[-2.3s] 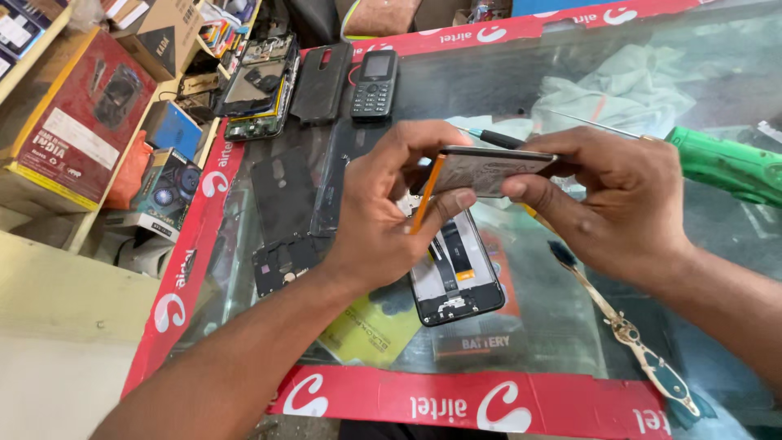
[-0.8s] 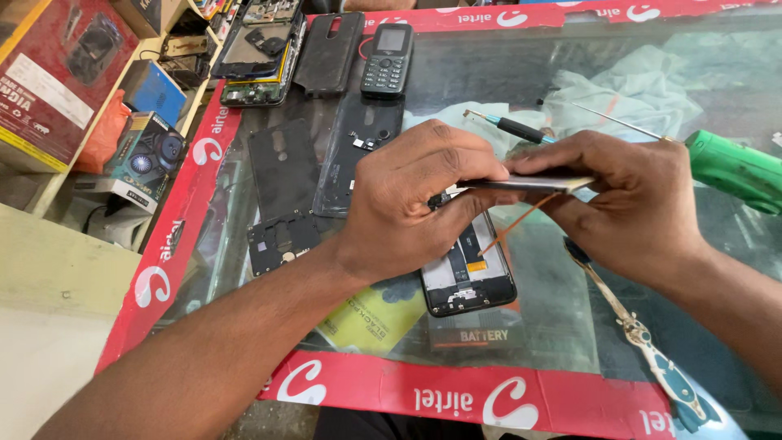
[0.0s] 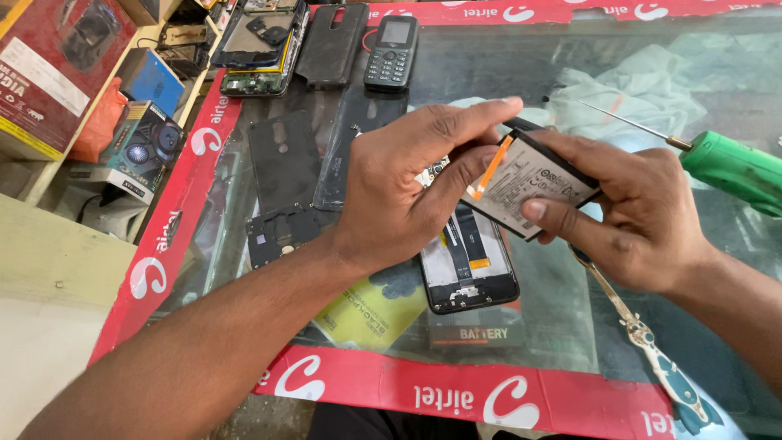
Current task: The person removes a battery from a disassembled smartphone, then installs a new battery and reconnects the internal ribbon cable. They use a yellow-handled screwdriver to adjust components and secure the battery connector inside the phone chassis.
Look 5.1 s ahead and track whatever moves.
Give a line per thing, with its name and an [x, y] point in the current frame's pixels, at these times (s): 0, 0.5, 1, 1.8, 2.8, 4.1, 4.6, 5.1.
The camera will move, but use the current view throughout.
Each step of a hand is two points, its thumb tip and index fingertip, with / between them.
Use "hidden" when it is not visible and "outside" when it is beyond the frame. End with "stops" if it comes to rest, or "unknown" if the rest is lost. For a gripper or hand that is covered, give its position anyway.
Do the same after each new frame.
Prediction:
phone battery with orange flex lead: [528, 183] [530, 207] [533, 211] [535, 208] [554, 206] [520, 171] stops
left hand: [496, 154]/[506, 106] [487, 146]/[503, 141] [484, 150]/[498, 153] [485, 161]/[498, 159] [455, 115]/[471, 116] [480, 166]/[497, 124] [486, 156]/[499, 120] [483, 157]/[498, 127]
right hand: [531, 207]/[529, 140] [540, 222]/[520, 154] [542, 226]/[523, 167] [545, 226]/[529, 168] [569, 212]/[538, 153] [547, 181]/[515, 137] [544, 178]/[519, 148] [541, 185]/[525, 132]

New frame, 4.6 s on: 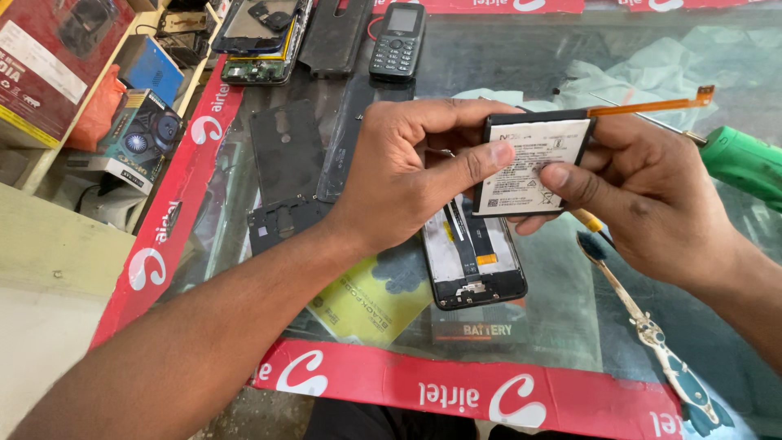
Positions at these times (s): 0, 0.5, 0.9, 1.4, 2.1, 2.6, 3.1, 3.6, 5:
phone battery with orange flex lead: [533, 165] [531, 167] [531, 171] [540, 181] [541, 177] [540, 179] [548, 172] [547, 164] [540, 145]
left hand: [505, 154]/[517, 122] [503, 155]/[517, 129] [508, 158]/[516, 138] [516, 167]/[530, 140] [518, 168]/[529, 131] [520, 168]/[527, 132] [522, 166]/[523, 133] [497, 154]/[510, 140] [456, 116]/[467, 113]
right hand: [554, 174]/[532, 146] [552, 180]/[538, 133] [549, 182]/[542, 135] [569, 179]/[591, 132] [565, 174]/[597, 120] [566, 175]/[601, 124] [572, 173]/[599, 117] [550, 177]/[571, 131] [556, 161]/[571, 80]

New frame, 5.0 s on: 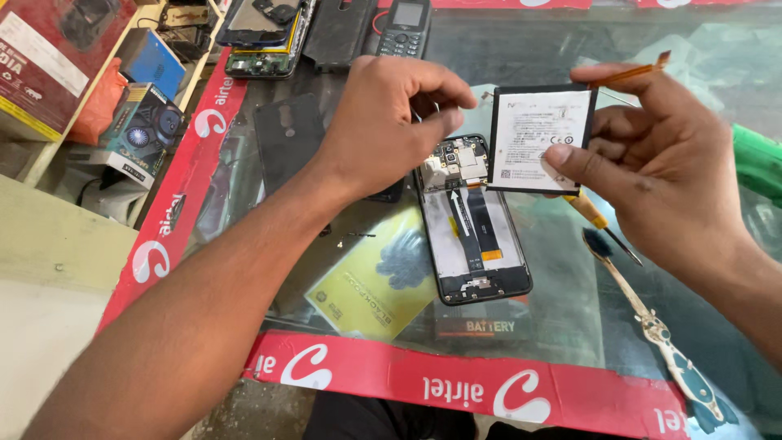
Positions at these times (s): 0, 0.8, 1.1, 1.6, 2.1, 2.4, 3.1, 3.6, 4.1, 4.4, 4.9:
phone battery with orange flex lead: [541, 139] [507, 166] [488, 181] [474, 200] [466, 203] [465, 209] [467, 240] [468, 238] [468, 240] [470, 237] [467, 232]
left hand: [460, 111]/[471, 108] [465, 115]/[494, 120] [465, 139]/[475, 130] [446, 161]/[459, 151] [445, 160]/[460, 150] [444, 172]/[462, 155] [436, 203]/[445, 184] [439, 157]/[450, 150] [444, 215]/[456, 195] [448, 182]/[460, 166] [426, 172]/[447, 164]
right hand: [556, 155]/[572, 76] [528, 183]/[563, 115] [521, 189]/[525, 128] [510, 218]/[501, 153] [515, 243]/[494, 152] [514, 281]/[493, 136] [514, 312]/[481, 134] [506, 233]/[522, 160] [503, 235]/[490, 180] [506, 240]/[481, 187] [489, 246]/[467, 190]

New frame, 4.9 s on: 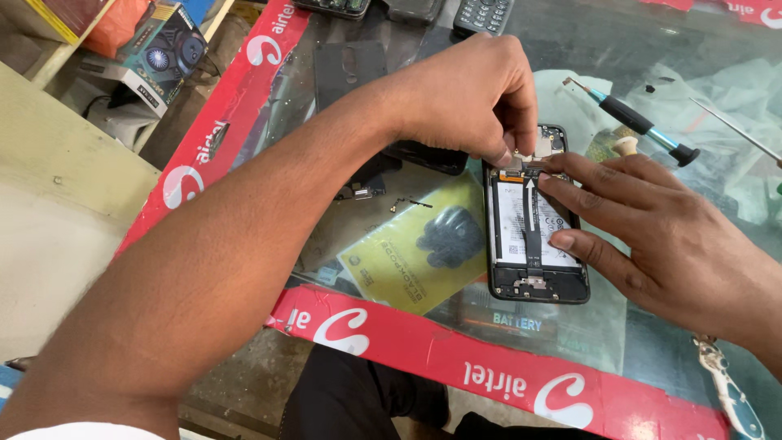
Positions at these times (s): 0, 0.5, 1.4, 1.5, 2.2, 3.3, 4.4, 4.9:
black ribbon cable: [532, 222] [532, 222] [532, 222] [531, 224] [555, 272] stops
left hand: [501, 151]/[526, 147] [497, 166]/[518, 147] [489, 168]/[511, 148] [490, 168]/[512, 148] [492, 169]/[513, 149] [494, 166]/[515, 150] [498, 159]/[514, 152] [501, 163]/[516, 153]
right hand: [559, 243]/[545, 179] [556, 239]/[545, 176] [556, 243]/[559, 222] [553, 250]/[559, 210] [583, 264]/[556, 264] [544, 303]/[535, 202] [548, 304]/[541, 200] [552, 305]/[547, 205]

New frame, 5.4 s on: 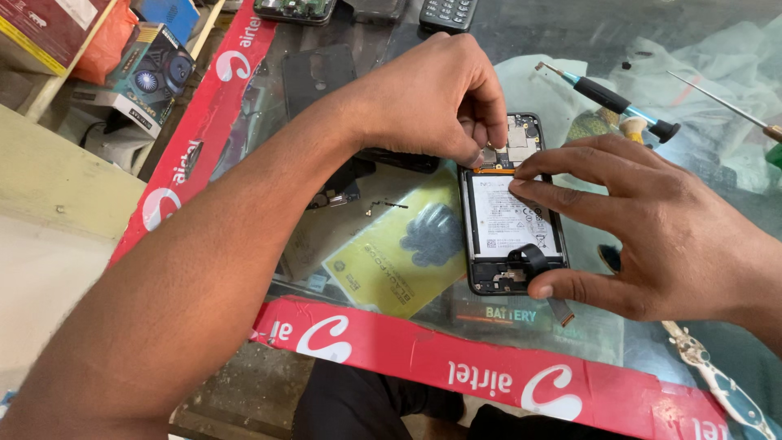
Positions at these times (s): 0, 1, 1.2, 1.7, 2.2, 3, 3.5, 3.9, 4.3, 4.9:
left hand: [477, 158]/[492, 141] [487, 149]/[498, 152] [463, 150]/[492, 153] [468, 155]/[496, 155] [476, 170]/[492, 158] [474, 166]/[496, 160] [472, 175]/[493, 162] [469, 174]/[493, 160] [475, 157]/[494, 150] [460, 165]/[492, 155]

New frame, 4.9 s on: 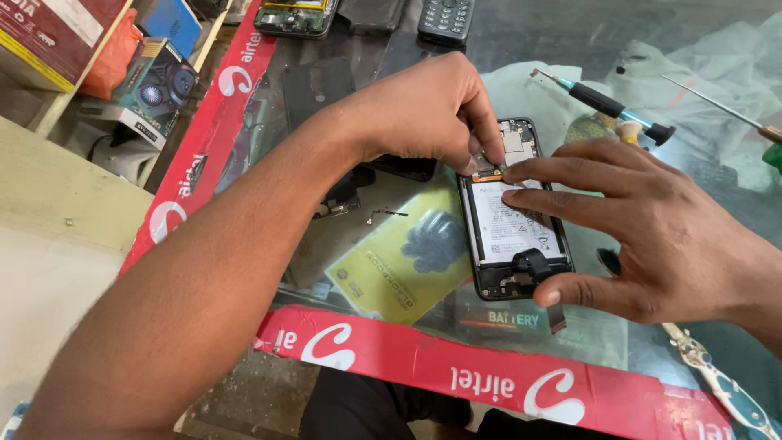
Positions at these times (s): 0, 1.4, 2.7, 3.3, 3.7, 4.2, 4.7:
yellow-handled screwdriver: [628, 133] [643, 187] [631, 145] [620, 165] stops
black ribbon cable: [540, 265] [530, 232] stops
left hand: [461, 169]/[493, 157] [504, 126]/[510, 111] [495, 135]/[512, 126] [499, 140]/[517, 131] stops
right hand: [544, 305]/[518, 198] [632, 173]/[669, 136] [650, 153]/[645, 142] [624, 184]/[618, 160] [611, 186]/[611, 160] [601, 185]/[604, 160] [597, 183]/[600, 160]

